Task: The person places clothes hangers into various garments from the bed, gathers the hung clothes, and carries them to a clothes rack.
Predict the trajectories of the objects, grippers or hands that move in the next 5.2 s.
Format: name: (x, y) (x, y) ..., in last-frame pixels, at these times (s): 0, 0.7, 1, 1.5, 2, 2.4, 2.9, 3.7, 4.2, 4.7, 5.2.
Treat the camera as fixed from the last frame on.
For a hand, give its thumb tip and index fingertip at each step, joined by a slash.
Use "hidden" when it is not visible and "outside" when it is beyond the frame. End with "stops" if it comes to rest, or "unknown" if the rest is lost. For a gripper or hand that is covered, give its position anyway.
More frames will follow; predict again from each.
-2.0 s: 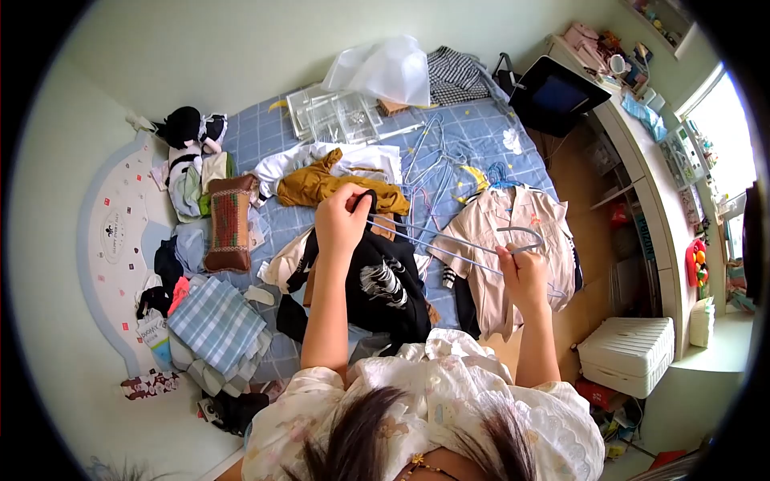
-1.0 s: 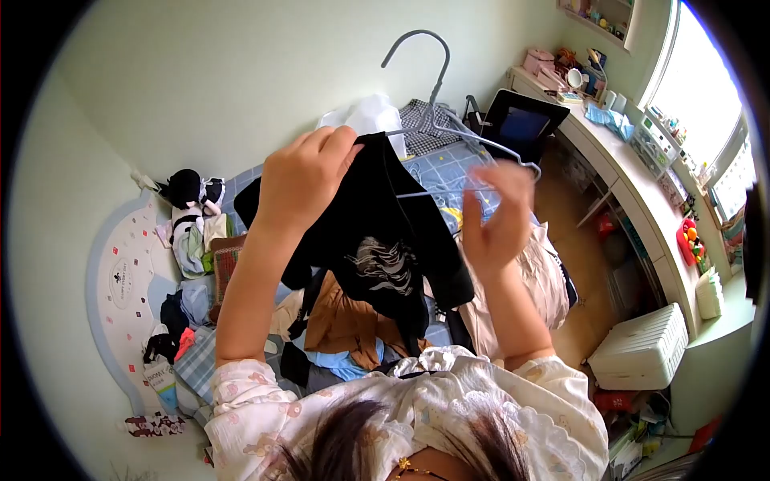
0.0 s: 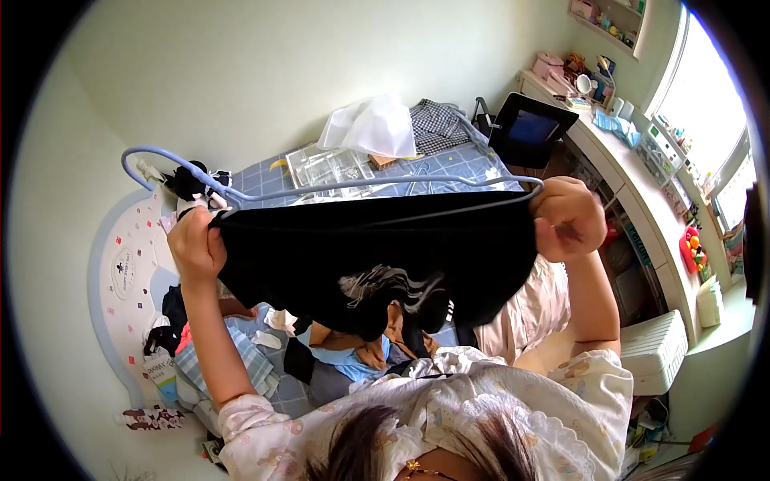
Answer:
black T-shirt with white lettering: (375, 265) (402, 267) (415, 244) (406, 262) (439, 355) (484, 403) (549, 399) (512, 282) stops
light blue hanger: (325, 198) (386, 196) (353, 165) (354, 209) (421, 241) (506, 290) (589, 366) (486, 220) stops
brown collared shirt: (367, 340) (367, 340) (367, 340) (367, 340) (367, 340) (367, 340) (367, 340) (367, 340) (367, 340) (269, 251) (275, 261)
left hand: (217, 219)/(211, 216) (341, 204)/(316, 207) (327, 180)/(310, 193) (332, 244)/(316, 246) (337, 425)/(321, 421) (440, 476)/outside (512, 442)/(525, 432) (495, 263)/(486, 237) (441, 372)/(428, 366) (325, 336)/(309, 323) (286, 337)/(290, 336)
right hand: (532, 209)/(540, 204) (516, 206)/(505, 156) (528, 146)/(517, 125) (504, 185)/(503, 176) (579, 304)/(578, 292) (623, 365)/(627, 358) (648, 368)/(649, 363) (523, 225)/(527, 210) (513, 334)/(509, 336) (397, 322)/(399, 318) (402, 288)/(403, 286)

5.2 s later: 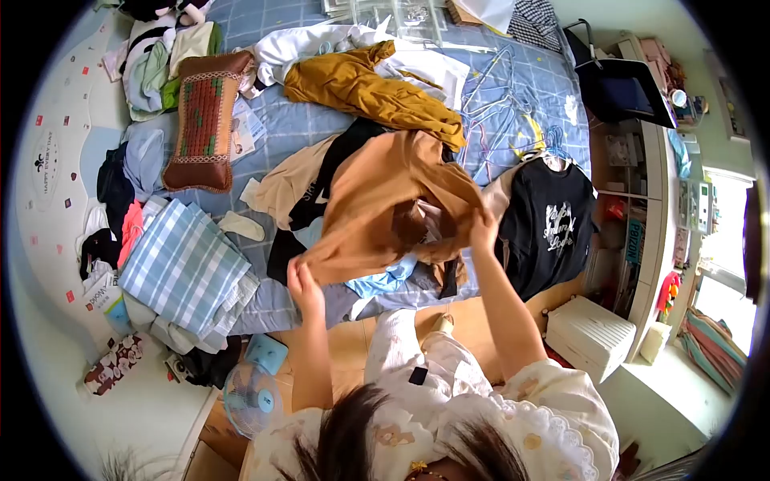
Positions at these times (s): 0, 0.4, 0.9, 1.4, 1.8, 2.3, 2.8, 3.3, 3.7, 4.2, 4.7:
brown collared shirt: (391, 204) (418, 241) (411, 267) (382, 268) (408, 269) (506, 353) (554, 454) (453, 259) (424, 205) (406, 209) (406, 209)
purple hanger: hidden hidden hidden hidden hidden hidden hidden hidden (479, 156) (478, 146) (467, 135)
left hand: (300, 263)/(303, 256) (353, 316)/(348, 299) (383, 258)/(380, 244) (340, 319)/(333, 304) (382, 297)/(368, 291) (420, 436)/(404, 439) outside (386, 204)/(373, 193) (396, 208)/(385, 181) (393, 230)/(381, 210) (379, 152)/(367, 152)
right hand: (475, 211)/(474, 207) (472, 265)/(473, 252) (395, 362)/(380, 356) (427, 263)/(434, 232) (468, 247)/(464, 235) (605, 351)/(616, 341) (640, 421)/(649, 412) (517, 172)/(520, 159) (484, 181)/(480, 182) (485, 147)/(485, 147) (493, 156)/(487, 158)

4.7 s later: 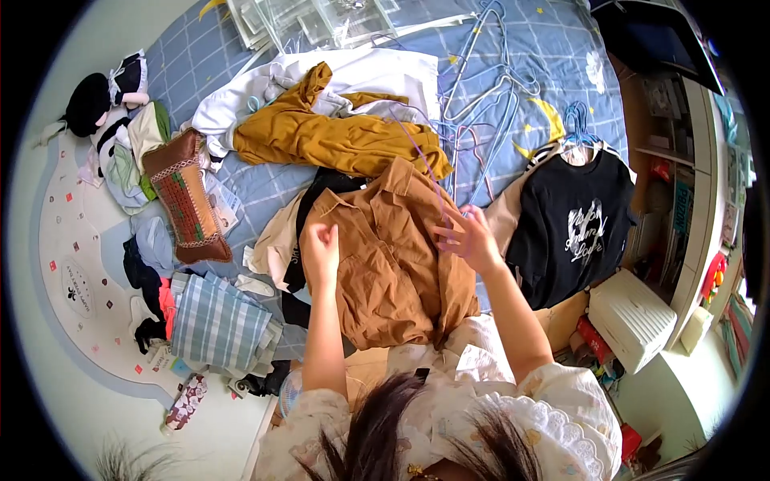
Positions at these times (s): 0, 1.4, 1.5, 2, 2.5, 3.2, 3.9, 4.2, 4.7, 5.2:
brown collared shirt: (391, 259) (438, 406) (436, 420) (401, 434) (401, 474) outside outside outside (532, 462) (610, 382)
purple hanger: (436, 180) (434, 417) (440, 433) outside outside outside outside outside (573, 462) (641, 371)
left hand: (335, 227)/(324, 229) (402, 469)/(386, 476) (401, 480)/outside outside outside outside outside outside outside (576, 443)/(586, 444)
right hand: (469, 211)/(463, 211) (524, 430)/(499, 419) (557, 412)/(508, 417) (413, 401)/(412, 392) outside outside outside outside outside (671, 395)/(676, 395)

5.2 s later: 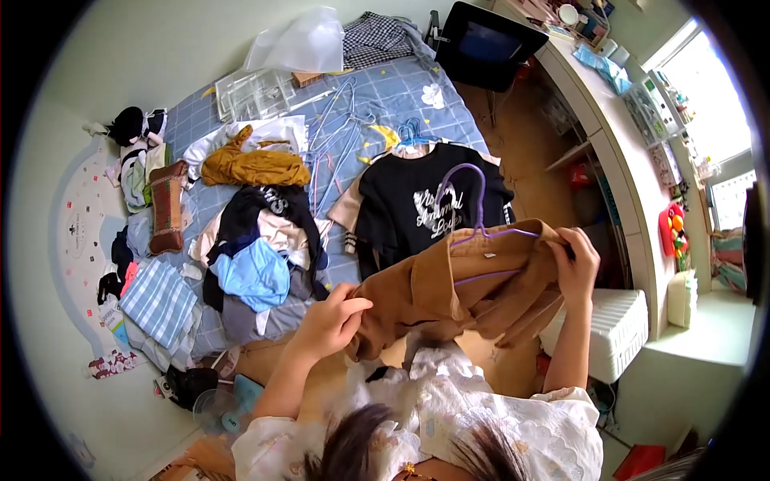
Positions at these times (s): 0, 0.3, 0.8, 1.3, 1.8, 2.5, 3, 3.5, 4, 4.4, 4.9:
brown collared shirt: (457, 289) (439, 212) (430, 214) stops
purple hanger: (484, 247) (432, 131) (412, 133) hidden hidden hidden hidden hidden hidden hidden hidden
light blue T-shirt with navy sleeves: (253, 273) (253, 273) (253, 273) (253, 273) (252, 275) (190, 259) (135, 209) (140, 174) (183, 155) (246, 209) (295, 280)
left hand: (362, 311)/(368, 301) (373, 166)/(372, 159) (363, 301)/(348, 274) (267, 326)/(252, 315) (229, 284)/(227, 285) (154, 252)/(156, 252) (139, 282)/(136, 259) (85, 226)/(93, 218) (100, 222)/(105, 215) (260, 310)/(264, 309) (243, 331)/(244, 327)
right hand: (554, 240)/(560, 233) (472, 119)/(475, 113) (450, 241)/(453, 229) (365, 273)/(367, 271) (277, 272)/(289, 269) (179, 221)/(180, 210) (79, 194)/(85, 174) (79, 95)/(85, 92) (158, 44)/(175, 40) (164, 248)/(169, 223) (308, 284)/(309, 281)

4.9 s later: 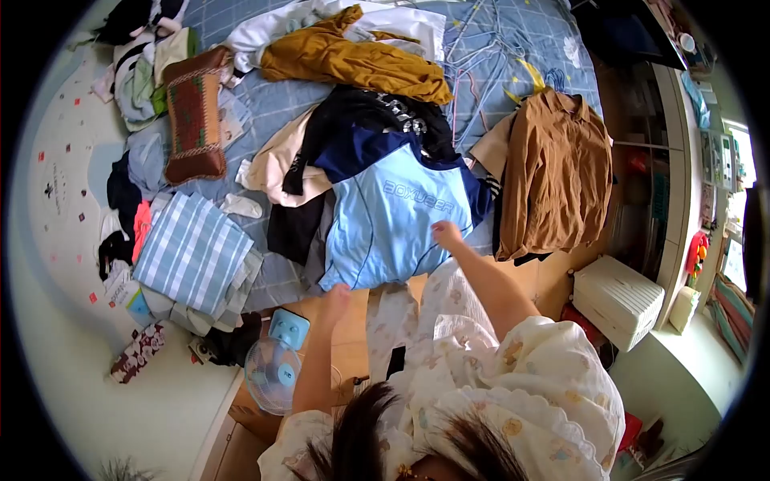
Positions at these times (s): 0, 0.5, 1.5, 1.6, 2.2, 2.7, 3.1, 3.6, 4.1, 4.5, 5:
light blue T-shirt with navy sleeves: (391, 214) (391, 214) (401, 223) (400, 226) (398, 234) (377, 252) (355, 307) (433, 385) (434, 389) (420, 408) (455, 424)
light blue hanger: (469, 102) (469, 102) (511, 130) (515, 137) (517, 155) (530, 276) (506, 379) (499, 473) outside outside outside
left hand: (348, 294)/(348, 287) (413, 140)/(406, 124) (402, 180)/(403, 172) (407, 187)/(407, 178) (377, 223)/(373, 210) (357, 247)/(339, 254) (342, 462)/(299, 455) outside outside outside outside
right hand: (434, 232)/(431, 226) (478, 136)/(474, 135) (531, 146)/(527, 146) (530, 159)/(538, 154) (544, 186)/(549, 158) (580, 319)/(562, 302) (551, 394)/(534, 384) (486, 443)/(477, 431) (523, 457)/(514, 447) (577, 465)/(577, 478) outside

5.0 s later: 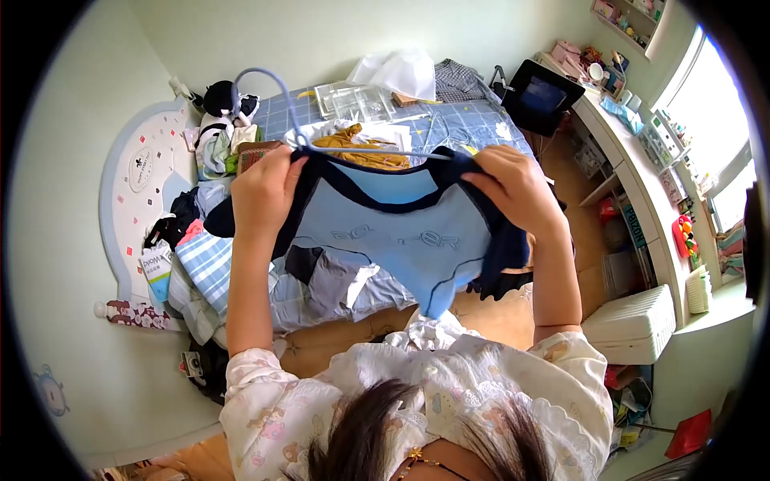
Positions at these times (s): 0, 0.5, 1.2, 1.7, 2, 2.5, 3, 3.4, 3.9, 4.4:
light blue T-shirt with navy sleeves: (385, 228) (390, 234) (416, 234) (429, 247) (430, 247) (429, 236) (563, 132) (586, 106) (545, 112) (529, 116)
light blue hanger: (331, 150) (392, 153) (419, 141) (419, 174) (426, 170) (420, 162) (566, 132) (588, 73) (534, 93) (515, 93)
left hand: (302, 159)/(288, 153) (331, 182)/(321, 162) (287, 166)/(285, 152) (352, 188)/(341, 184) (343, 183)/(329, 182) (334, 186)/(330, 179) (402, 227)/(408, 220) (485, 194)/(495, 192) (479, 165)/(481, 147) (420, 282)/(416, 272)
right hand: (467, 178)/(485, 173) (471, 172)/(480, 171) (506, 171)/(514, 171) (495, 191)/(496, 183) (498, 185)/(502, 178) (518, 181)/(521, 175) (581, 241)/(584, 237) (615, 192)/(616, 188) (541, 142)/(543, 134) (542, 135)/(538, 133)

